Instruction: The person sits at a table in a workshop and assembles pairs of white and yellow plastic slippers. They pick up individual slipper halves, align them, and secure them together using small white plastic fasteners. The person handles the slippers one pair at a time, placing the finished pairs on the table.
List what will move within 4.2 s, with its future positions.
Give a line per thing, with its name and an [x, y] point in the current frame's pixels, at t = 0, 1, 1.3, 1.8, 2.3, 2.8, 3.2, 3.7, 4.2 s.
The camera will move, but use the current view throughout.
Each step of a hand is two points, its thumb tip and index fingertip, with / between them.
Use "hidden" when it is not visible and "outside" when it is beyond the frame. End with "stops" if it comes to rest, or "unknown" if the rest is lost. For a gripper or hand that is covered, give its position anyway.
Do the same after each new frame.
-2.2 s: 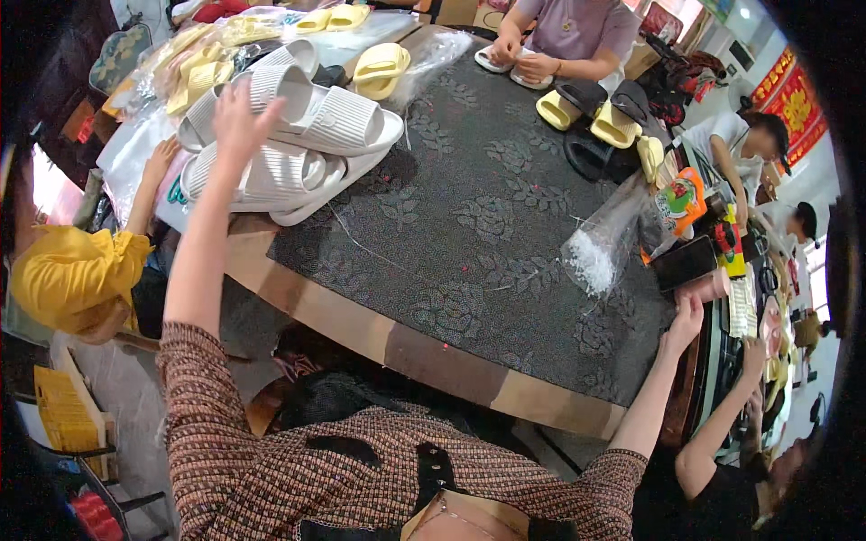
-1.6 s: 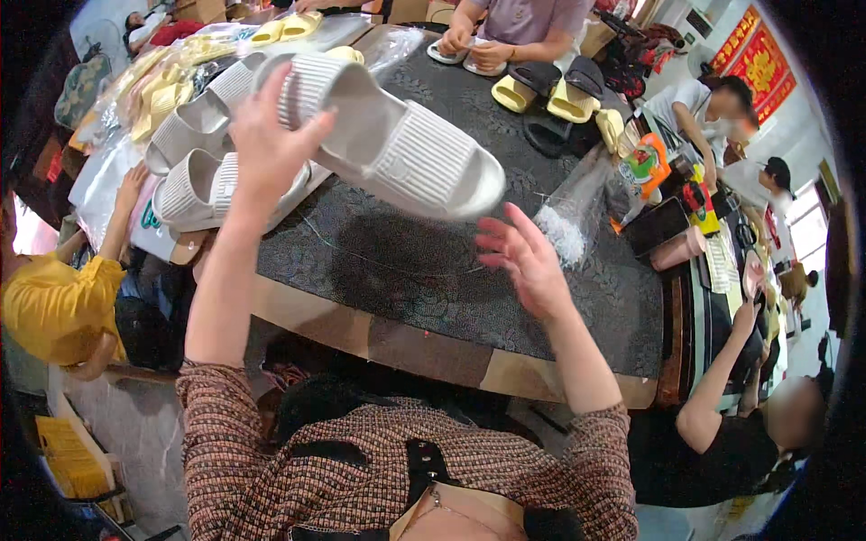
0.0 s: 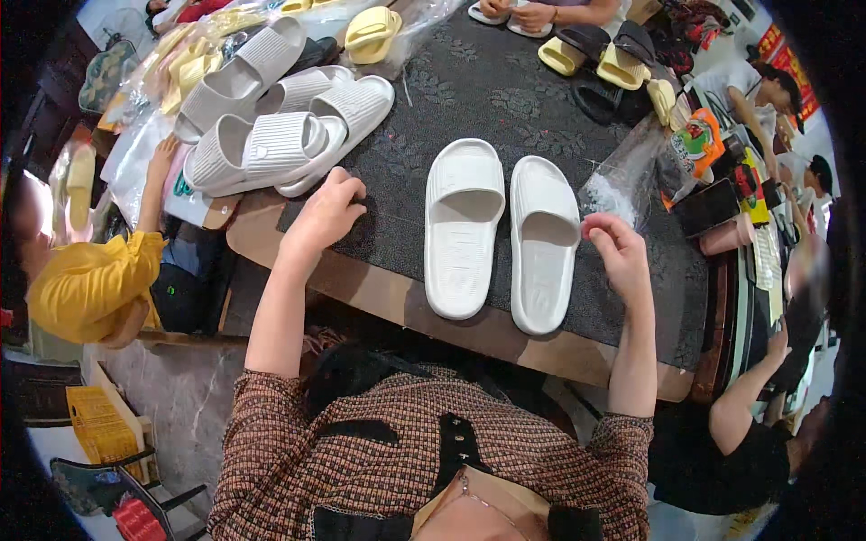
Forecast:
thin clear plastic string: hidden hidden [389, 217] [371, 196] [397, 237] [431, 251] [514, 257] [552, 281] [525, 320]
left hand: [358, 209]/[358, 194] [356, 211]/[351, 205] [331, 218]/[328, 216] [255, 186]/[252, 182] [309, 247]/[305, 250] [350, 240]/[349, 209] [470, 274]/[484, 245] [497, 296]/[506, 289] [468, 338]/[479, 332]
right hand: [594, 232]/[588, 222] [521, 261]/[515, 244] [514, 260]/[507, 241] [483, 245]/[483, 218] [451, 265]/[444, 211] [504, 266]/[497, 255] [530, 260]/[512, 261] [598, 266]/[579, 276] [549, 332]/[539, 346]

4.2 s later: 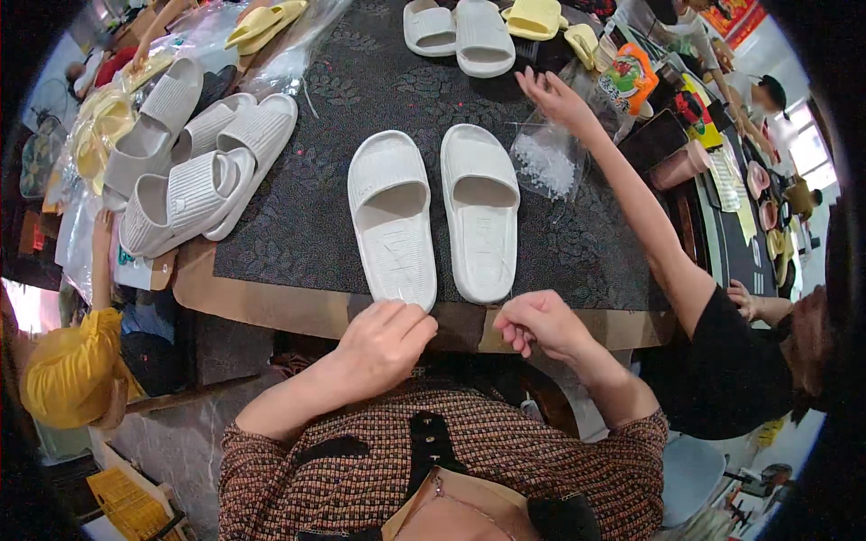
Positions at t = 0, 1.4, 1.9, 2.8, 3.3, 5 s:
white ribbed slipper: [392, 220] [390, 223] [393, 222] [389, 247] [389, 249] [393, 266]
white ribbed slipper: [480, 214] [480, 214] [480, 214] [480, 214] [464, 246] [461, 255]
small white plastic fastener: hidden hidden [415, 114] [389, 159] [407, 132] [403, 153]
left hand: [417, 339]/[426, 332] [417, 214]/[414, 205] [416, 208]/[414, 196] [413, 238]/[413, 221] [396, 171]/[395, 148] [398, 154]/[398, 156]
right hand: [505, 311]/[498, 328] [494, 134]/[495, 136] [427, 120]/[423, 116] [395, 162]/[389, 161] [414, 123]/[410, 119] [414, 154]/[414, 155]

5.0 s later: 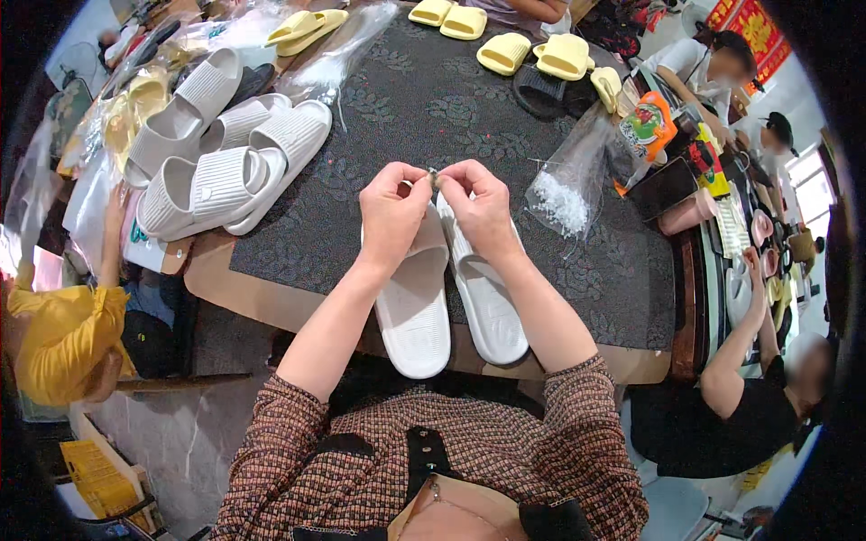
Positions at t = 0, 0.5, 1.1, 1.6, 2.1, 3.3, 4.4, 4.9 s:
white ribbed slipper: [413, 284] [414, 287] [415, 287] [415, 287] [415, 287] [400, 307] [429, 302] [641, 273]
white ribbed slipper: [484, 280] [486, 282] [486, 282] [487, 284] [487, 282] [463, 300] [496, 279] [658, 324]
small white plastic fastener: [433, 177] [434, 179] [434, 180] [434, 179] [436, 182] [424, 197] [461, 200] hidden
left hand: [428, 177]/[427, 180] [426, 179]/[424, 182] [426, 180]/[425, 183] [429, 185]/[428, 185] [429, 177]/[434, 180] [413, 200]/[417, 200] [201, 167]/[192, 149] [243, 140]/[239, 114]
right hand: [443, 179]/[443, 180] [443, 180]/[443, 182] [442, 182]/[443, 185] [442, 182]/[442, 185] [442, 184]/[445, 187] [435, 206]/[436, 199] [485, 298]/[490, 298] [673, 291]/[677, 279]

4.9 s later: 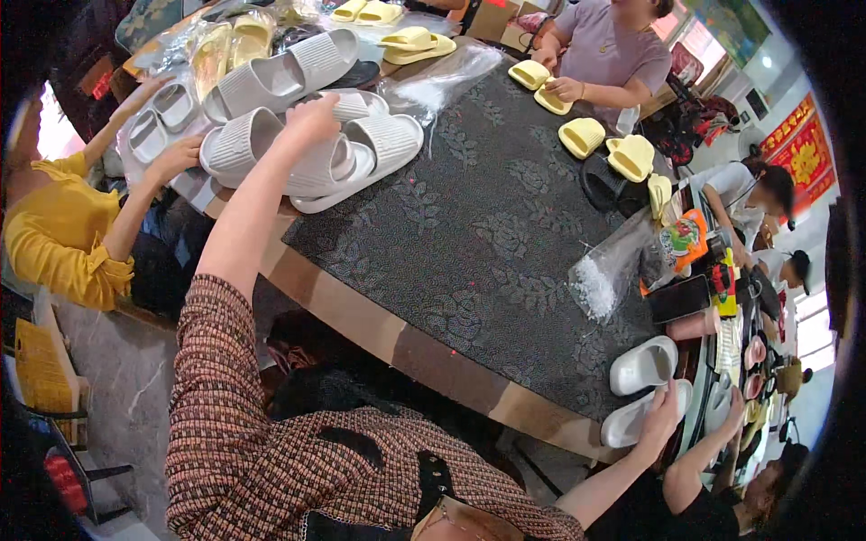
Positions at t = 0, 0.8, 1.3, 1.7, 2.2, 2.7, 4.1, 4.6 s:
joined pair of white slippers: [363, 135] [427, 152] [537, 265] [637, 376] [644, 385] stops
white ribbed slipper: [248, 149] [248, 149] [248, 149] [248, 149] [248, 149] [265, 172] [353, 208] [469, 312]
white ribbed slipper: [318, 165] [318, 165] [318, 165] [318, 165] [318, 165] [309, 202] [491, 322] [509, 351]
left hand: [334, 124]/[337, 98] [406, 128]/[420, 124] [536, 249]/[546, 236] [615, 390]/[651, 359] [460, 258]/[468, 217] [259, 169]/[233, 144] [284, 190]/[271, 151] [440, 279]/[463, 235]
right hand: [664, 390]/[670, 380] [586, 330]/[596, 303] [602, 358]/[611, 314] [706, 392]/[700, 377] [721, 385]/[730, 376] [576, 356]/[577, 335] [557, 347]/[556, 321] [592, 232]/[595, 218]

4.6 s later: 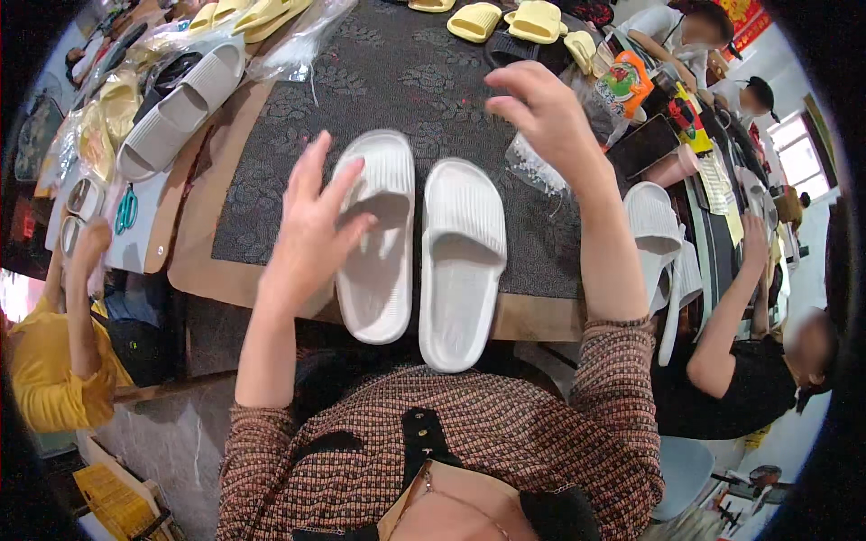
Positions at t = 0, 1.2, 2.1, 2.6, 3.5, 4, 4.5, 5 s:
thin clear plastic string: hidden hidden [542, 187] [539, 197] [416, 285] [424, 309] [410, 327] [420, 387]
left hand: [360, 222]/[358, 167] [424, 274]/[422, 246] [417, 278]/[415, 253] [418, 272]/[422, 252] [381, 280]/[390, 272] [383, 287]/[394, 280] [368, 310]/[371, 299] [371, 360]/[381, 360]
right hand: [498, 104]/[498, 88] [533, 176]/[535, 174] [548, 191]/[550, 186] [545, 201]/[546, 194] [489, 265]/[480, 250] [474, 336]/[466, 324] [492, 337]/[476, 309] [464, 367]/[444, 350]

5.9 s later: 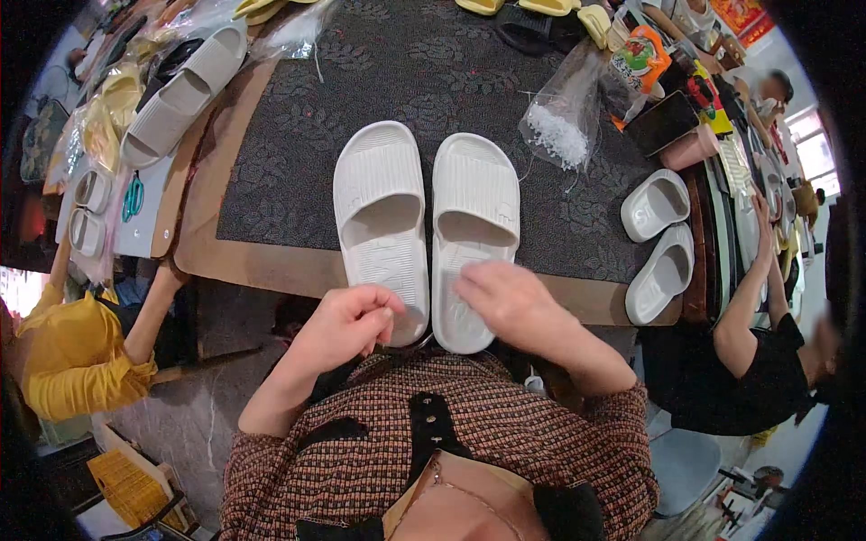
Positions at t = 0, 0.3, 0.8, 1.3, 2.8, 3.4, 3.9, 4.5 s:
small white plastic fastener: [528, 168] [528, 168] [528, 168] [513, 147] [412, 132] [428, 129] [424, 137] [422, 144]
left hand: [387, 311]/[399, 311] [396, 246]/[401, 230] [436, 265]/[406, 203] [442, 250]/[409, 205] [401, 179]/[402, 148] [418, 138]/[423, 138] [414, 136]/[421, 140] [411, 138]/[420, 145]
right hand: [477, 303]/[463, 284] [484, 263]/[472, 229] [498, 280]/[483, 247] [514, 159]/[518, 162] [425, 122]/[417, 130] [447, 126]/[440, 118] [433, 143]/[431, 139] [432, 147]/[428, 142]

